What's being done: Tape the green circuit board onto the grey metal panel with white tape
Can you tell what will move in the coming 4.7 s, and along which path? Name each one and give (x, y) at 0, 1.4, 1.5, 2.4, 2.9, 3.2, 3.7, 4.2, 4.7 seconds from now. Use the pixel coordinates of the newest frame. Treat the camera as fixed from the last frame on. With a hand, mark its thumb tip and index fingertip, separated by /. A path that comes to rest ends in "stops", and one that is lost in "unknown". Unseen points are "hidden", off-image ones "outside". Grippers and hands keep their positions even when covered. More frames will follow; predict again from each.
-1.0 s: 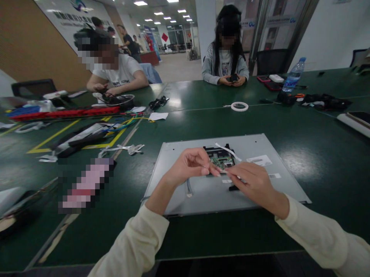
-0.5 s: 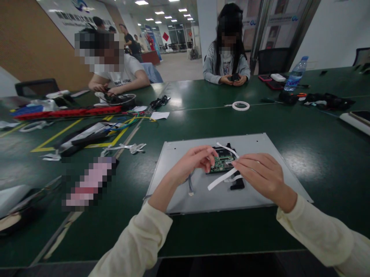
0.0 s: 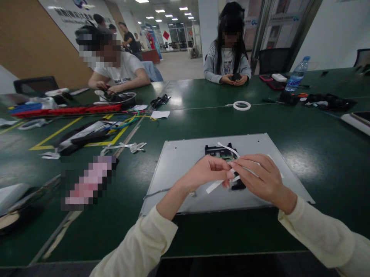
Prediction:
white tape strip: (220, 182) (234, 181) (234, 181) (225, 178) (222, 164) (222, 160) (223, 155) (219, 156) (201, 158)
left hand: (235, 178)/(232, 181) (233, 192)/(237, 192) (233, 192)/(237, 192) (233, 180)/(229, 182) (229, 166)/(232, 154) (230, 163)/(234, 163) (225, 156)/(227, 154) (226, 158)/(226, 158) (204, 157)/(202, 157)

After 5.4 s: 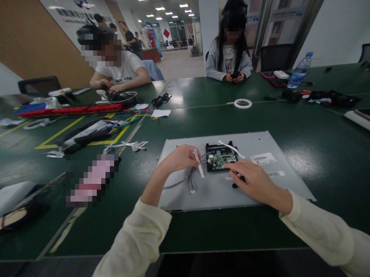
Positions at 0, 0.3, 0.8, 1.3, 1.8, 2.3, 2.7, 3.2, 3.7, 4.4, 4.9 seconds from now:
white tape strip: (198, 163) (198, 163) (198, 163) (199, 163) (198, 164) (197, 161) (198, 163) (199, 166) (200, 171) (196, 169) (196, 169)
left hand: (198, 165)/(200, 161) (196, 164)/(200, 162) (195, 164)/(200, 163) (200, 152)/(200, 156) (200, 153)/(193, 156) (195, 146)/(188, 148) (201, 152)/(193, 156) (199, 153)/(195, 155) (195, 159)/(194, 160) (193, 159)/(193, 161) (192, 160)/(192, 162)
right hand: (233, 175)/(223, 167) (232, 177)/(223, 170) (204, 203)/(198, 179) (203, 203)/(197, 182) (204, 203)/(198, 185) (205, 202)/(198, 185) (205, 202)/(198, 186) (206, 203)/(198, 188) (209, 206)/(200, 191) (207, 205)/(198, 192) (205, 204)/(194, 195)

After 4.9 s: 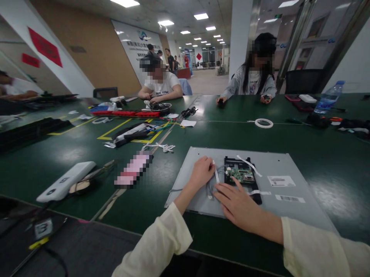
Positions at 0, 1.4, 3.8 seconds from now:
grey metal panel: (246, 183) (242, 177) hidden
white tape strip: (216, 174) (212, 151) hidden
left hand: (213, 165)/(212, 168) (227, 175)/(233, 169) (213, 163)/(215, 154)

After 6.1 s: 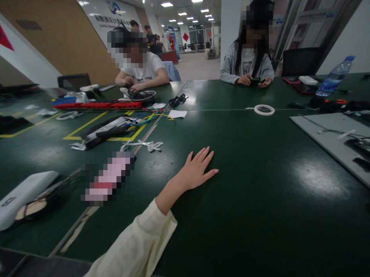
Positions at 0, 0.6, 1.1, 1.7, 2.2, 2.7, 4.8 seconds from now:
green circuit board on black bracket: (363, 144) hidden hidden (300, 138) (264, 166) (257, 174) (240, 170)
white tape strip: (346, 135) hidden hidden (265, 127) (230, 159) (222, 164) (212, 163)

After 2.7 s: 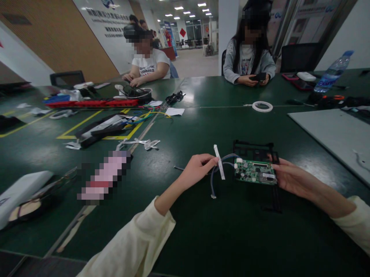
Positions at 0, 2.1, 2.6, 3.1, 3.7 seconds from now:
green circuit board on black bracket: (255, 172) (238, 167) stops
white tape strip: (219, 162) (209, 161) (209, 161) (208, 161) (209, 165)
white tape strip: (361, 160) (361, 160) (315, 158) (268, 156) (216, 154)
left hand: (218, 160)/(220, 167) (209, 157)/(210, 154) (210, 157)/(211, 155) (210, 157)/(209, 149) (210, 161)/(210, 151)

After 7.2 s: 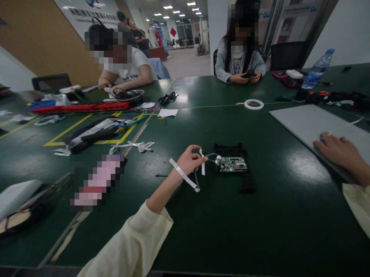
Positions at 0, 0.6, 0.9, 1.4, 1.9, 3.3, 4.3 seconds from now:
grey metal panel: (332, 143) (321, 153) (316, 157) (316, 159) (316, 165) (247, 179) (242, 179)
green circuit board on black bracket: (232, 164) (230, 165) (231, 164) (236, 167) (214, 183) (231, 168) (239, 168)
white tape strip: (202, 162) (199, 163) (201, 162) (203, 166) (178, 173) (198, 164) hidden
white tape strip: (354, 123) (326, 132) (317, 138) (307, 143) (296, 147) (317, 137) hidden
white tape strip: (183, 174) (179, 172) (182, 175) (192, 187) (157, 200) (185, 186) (191, 192)
left hand: (208, 158)/(203, 149) (211, 162)/(211, 162) (213, 164)/(212, 162) (221, 167)/(217, 162) (195, 170)/(191, 171) (213, 159)/(209, 161) (225, 184)/(231, 157)
right hand: (319, 150)/(315, 148) (303, 163)/(298, 151) (296, 172)/(293, 152) (292, 175)/(289, 154) (286, 180)/(281, 157) (295, 160)/(292, 143) unknown

